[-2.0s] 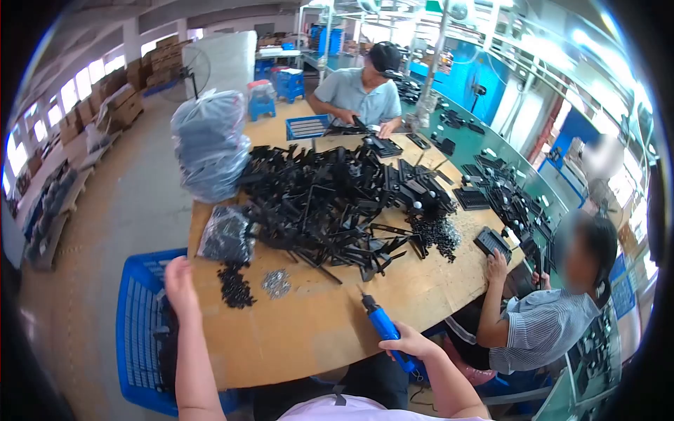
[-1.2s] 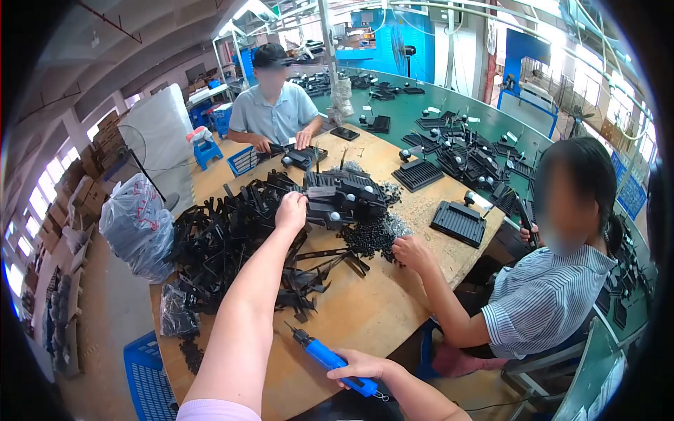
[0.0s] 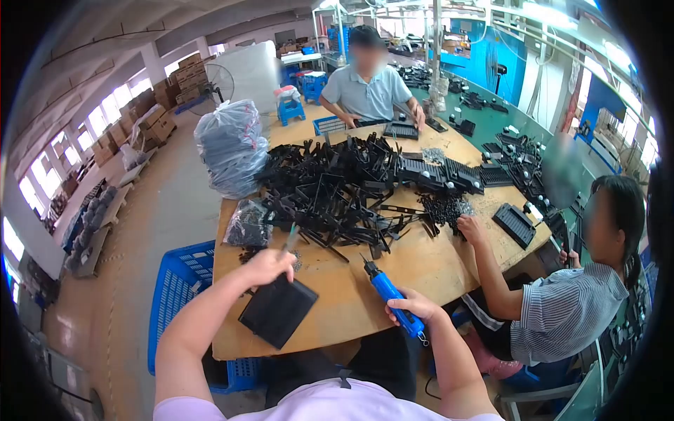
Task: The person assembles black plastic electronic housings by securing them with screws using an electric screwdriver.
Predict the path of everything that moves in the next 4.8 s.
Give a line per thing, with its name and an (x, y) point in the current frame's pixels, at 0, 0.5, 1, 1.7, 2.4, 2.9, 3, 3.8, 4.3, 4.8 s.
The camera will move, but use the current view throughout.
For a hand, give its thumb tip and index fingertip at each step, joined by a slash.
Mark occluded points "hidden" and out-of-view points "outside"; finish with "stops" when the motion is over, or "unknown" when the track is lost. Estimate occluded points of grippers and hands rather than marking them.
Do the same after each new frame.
black ribbed housing with sensor: (278, 309) (318, 316) (326, 304) (328, 298) stops
black U-shaped bracket: hidden hidden hidden hidden (308, 183) (289, 330) (290, 326) (303, 316) (309, 305) (297, 309)
left hand: (294, 258)/(293, 272) (360, 321)/(346, 291) (349, 333)/(351, 307) (321, 210)/(319, 214) (309, 187)/(305, 189) (291, 325)/(285, 320) (293, 328)/(288, 319) (305, 326)/(297, 316) (332, 317)/(317, 290) (343, 332)/(334, 300)

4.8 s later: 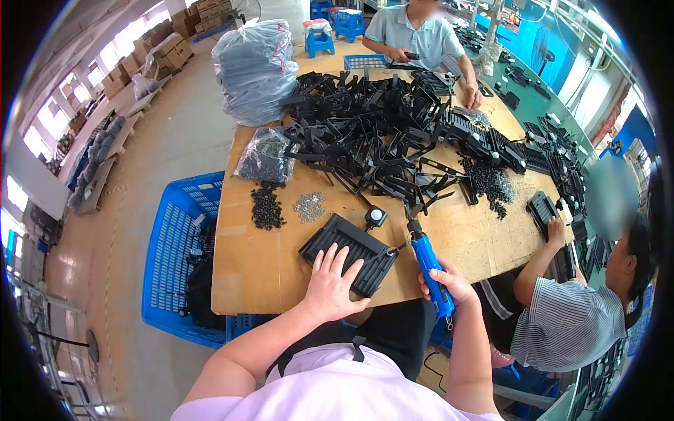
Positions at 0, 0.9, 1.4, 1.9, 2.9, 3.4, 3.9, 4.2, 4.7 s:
blue electric screwdriver: (430, 265) (431, 268) (432, 269) (430, 267) (432, 266) (429, 333) (390, 353) (389, 355) (400, 353)
black ribbed housing with sensor: (349, 254) (346, 251) (338, 259) stops
black U-shaped bracket: (322, 274) (330, 274) (310, 271) (303, 280) stops
small black screw: hidden hidden hidden hidden hidden (327, 269) (341, 296) (341, 302) (363, 294)
left hand: (365, 299)/(360, 260) (390, 268)/(388, 236) (367, 296)/(375, 279) (312, 234)/(311, 223) (278, 197)/(277, 195) (319, 266)/(324, 263) (334, 292)/(340, 289) (334, 300)/(338, 297) (327, 243)/(332, 231)
right hand: (431, 273)/(421, 261) (431, 272)/(420, 264) (430, 273)/(421, 264) (433, 271)/(421, 261) (434, 271)/(422, 264) (432, 374)/(418, 326) (391, 393)/(383, 348) (390, 394)/(383, 351) (402, 391)/(391, 355)

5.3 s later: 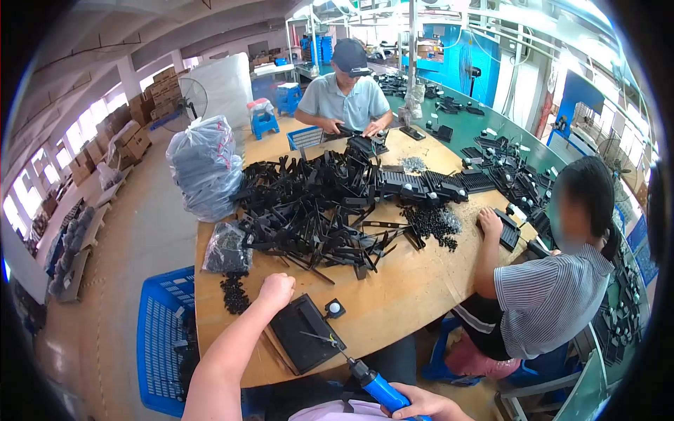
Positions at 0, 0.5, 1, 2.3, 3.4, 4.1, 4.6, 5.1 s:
black U-shaped bracket: (277, 348) (277, 348) (286, 346) (297, 339) (297, 338) (295, 337) (294, 337) (285, 328)
left hand: (292, 290)/(290, 288) (278, 299)/(275, 299) (309, 365)/(317, 359) (322, 355)/(332, 352) (335, 355)/(339, 346) (328, 359)/(333, 352) (328, 359)/(333, 353) (321, 340)/(320, 326)

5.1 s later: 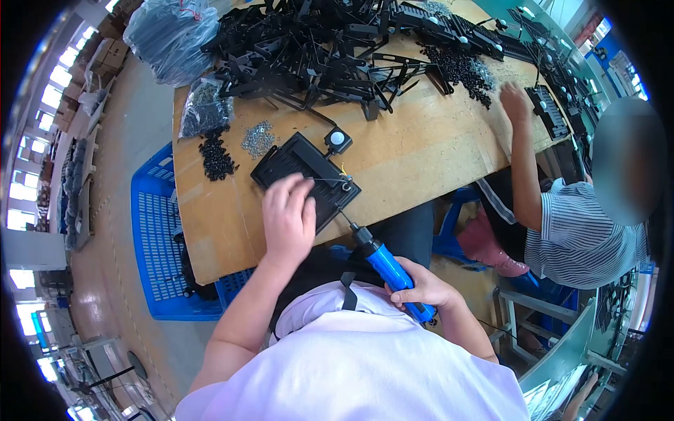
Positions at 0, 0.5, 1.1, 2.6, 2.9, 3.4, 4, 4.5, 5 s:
blue electric screwdriver: (391, 270) (393, 269) (393, 264) (434, 272) (418, 254) (407, 258) (408, 265) (381, 278) (377, 284)
black ribbed housing with sensor: (307, 180) (307, 183) (306, 181) (297, 211) (263, 227) (281, 195) stops
black U-shaped bracket: (264, 189) (262, 186) (262, 184) (294, 167) (264, 192) (308, 170) stops
left hand: (313, 202)/(311, 182) (316, 170)/(315, 147) (315, 171)/(316, 149) (314, 261)/(312, 251) (221, 239)/(223, 230) (221, 179)/(230, 164) (222, 152)/(220, 150) (239, 217)/(246, 208) (293, 218)/(301, 211)
right hand: (390, 302)/(381, 266) (392, 298)/(384, 266) (394, 289)/(384, 268) (427, 295)/(426, 265) (412, 281)/(414, 250) (399, 282)/(404, 254) (400, 289)/(405, 259) (382, 321)/(377, 272) (376, 326)/(366, 277)

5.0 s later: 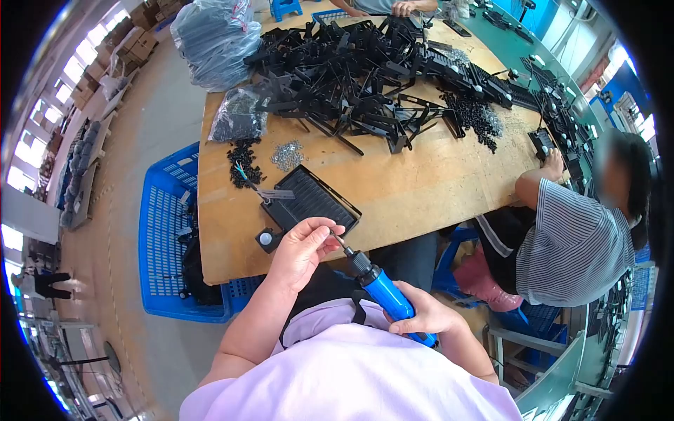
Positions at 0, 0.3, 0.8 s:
right hand: (387, 332)/(378, 290) (389, 332)/(379, 290) (407, 327)/(380, 300)

